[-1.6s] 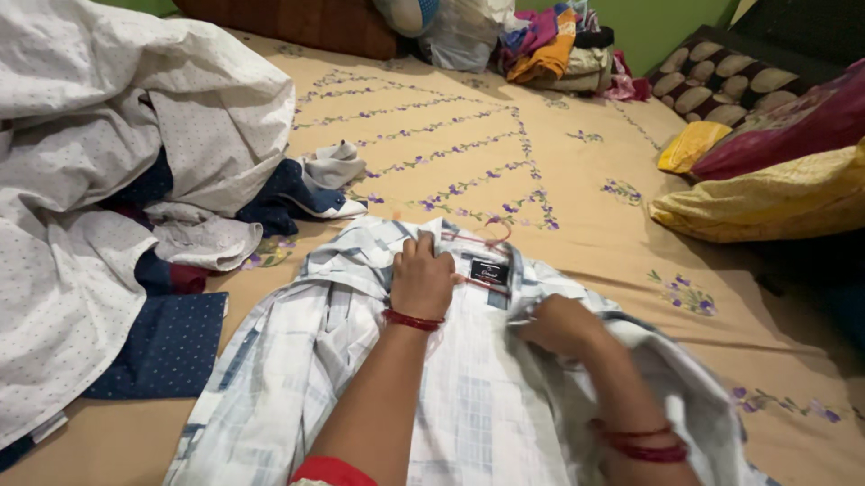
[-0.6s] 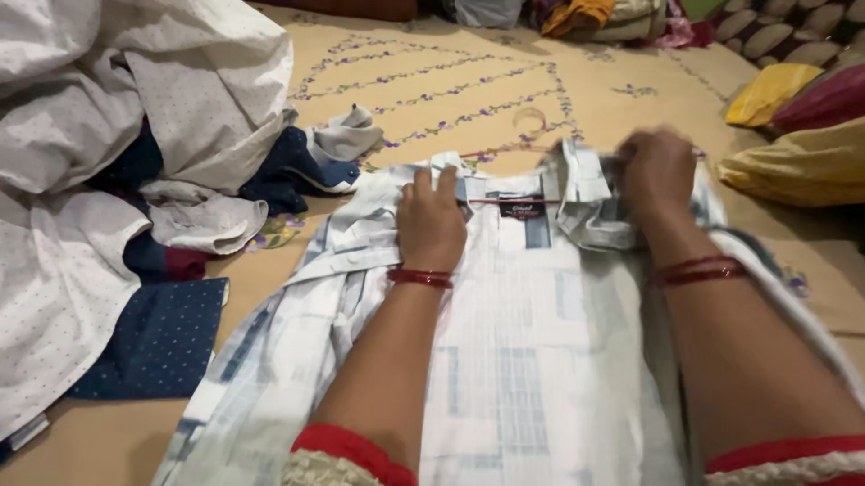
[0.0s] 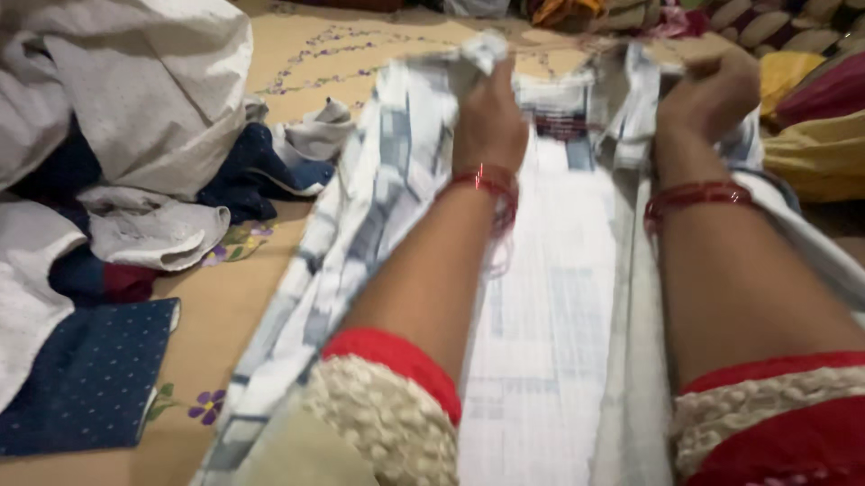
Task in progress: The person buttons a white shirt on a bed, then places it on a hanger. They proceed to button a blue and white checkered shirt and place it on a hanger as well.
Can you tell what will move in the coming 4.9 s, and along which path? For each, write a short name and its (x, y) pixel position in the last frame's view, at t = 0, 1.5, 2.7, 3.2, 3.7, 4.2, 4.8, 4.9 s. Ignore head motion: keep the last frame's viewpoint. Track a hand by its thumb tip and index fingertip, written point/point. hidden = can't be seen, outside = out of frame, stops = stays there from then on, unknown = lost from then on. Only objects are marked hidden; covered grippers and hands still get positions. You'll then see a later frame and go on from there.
blue and white checkered shirt: (527, 290) (518, 330) (523, 332) (523, 335) stops
red clothes hanger: (554, 97) (528, 153) stops
left hand: (498, 100)/(508, 63) (488, 188)/(500, 174) (524, 171)/(516, 169) (519, 170)/(510, 185) (518, 171)/(506, 184) (522, 176)/(512, 187) (525, 190)/(522, 178) (524, 190)/(520, 179)
right hand: (703, 61)/(692, 64) (552, 194)/(549, 190) (524, 192)/(536, 180) (527, 190)/(532, 172) (521, 201)/(519, 185) (530, 192)/(530, 178) (536, 188)/(541, 176) (536, 189)/(541, 175)

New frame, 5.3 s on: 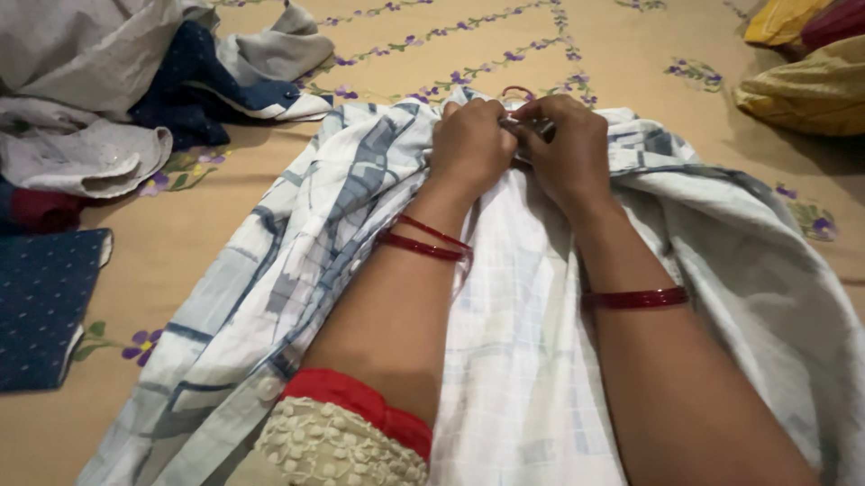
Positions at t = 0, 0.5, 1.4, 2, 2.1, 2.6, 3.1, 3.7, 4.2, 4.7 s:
left hand: (508, 133)/(501, 119) (501, 119)/(492, 121) (503, 115)/(495, 127) (503, 114)/(498, 127) (504, 113)/(498, 127) (511, 122)/(500, 123) (510, 130)/(497, 120) (508, 118)/(499, 122) stops

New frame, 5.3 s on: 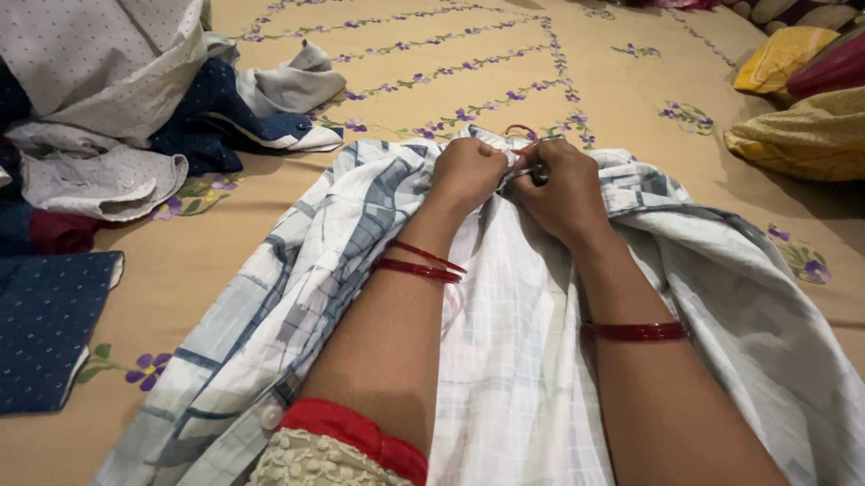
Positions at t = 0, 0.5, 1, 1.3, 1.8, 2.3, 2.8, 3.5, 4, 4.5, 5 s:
left hand: (503, 159)/(496, 170) (504, 155)/(497, 166) (506, 157)/(501, 163) (516, 167)/(506, 154) (511, 166)/(500, 154) (505, 168)/(502, 160) (514, 164)/(505, 152) (518, 178)/(513, 162) (490, 135)/(499, 128) (510, 158)/(507, 157) (515, 154)/(500, 167)
right hand: (519, 176)/(525, 165) (518, 176)/(521, 160) (524, 169)/(517, 152) (525, 164)/(525, 151) (526, 167)/(529, 155) (520, 169)/(524, 158) (525, 167)/(530, 162) (526, 161)/(529, 174) (529, 166)/(533, 158) (530, 164)/(529, 149) (535, 157)/(541, 128)

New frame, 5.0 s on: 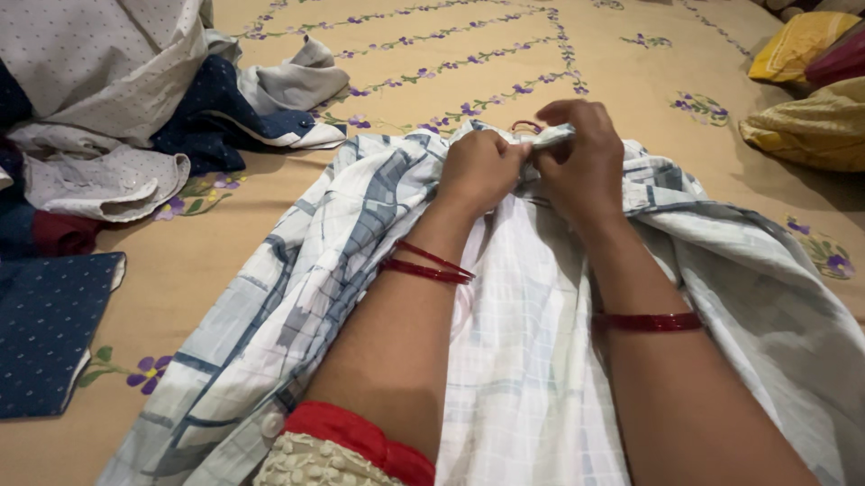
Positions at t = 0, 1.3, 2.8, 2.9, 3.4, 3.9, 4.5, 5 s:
blue and white checkered shirt: (514, 317) (518, 353) (513, 485) (519, 455) (538, 368) (520, 356) (543, 311) (550, 295)
left hand: (520, 148)/(506, 161) (524, 214)/(517, 173) (519, 257)/(509, 235) (520, 243)/(506, 223) (568, 232)/(554, 228) (534, 245)/(534, 224) (538, 230)/(533, 210) (539, 233)/(531, 204)
right hand: (541, 150)/(547, 120) (529, 214)/(529, 186) (509, 218)/(501, 211) (511, 215)/(503, 208) unknown

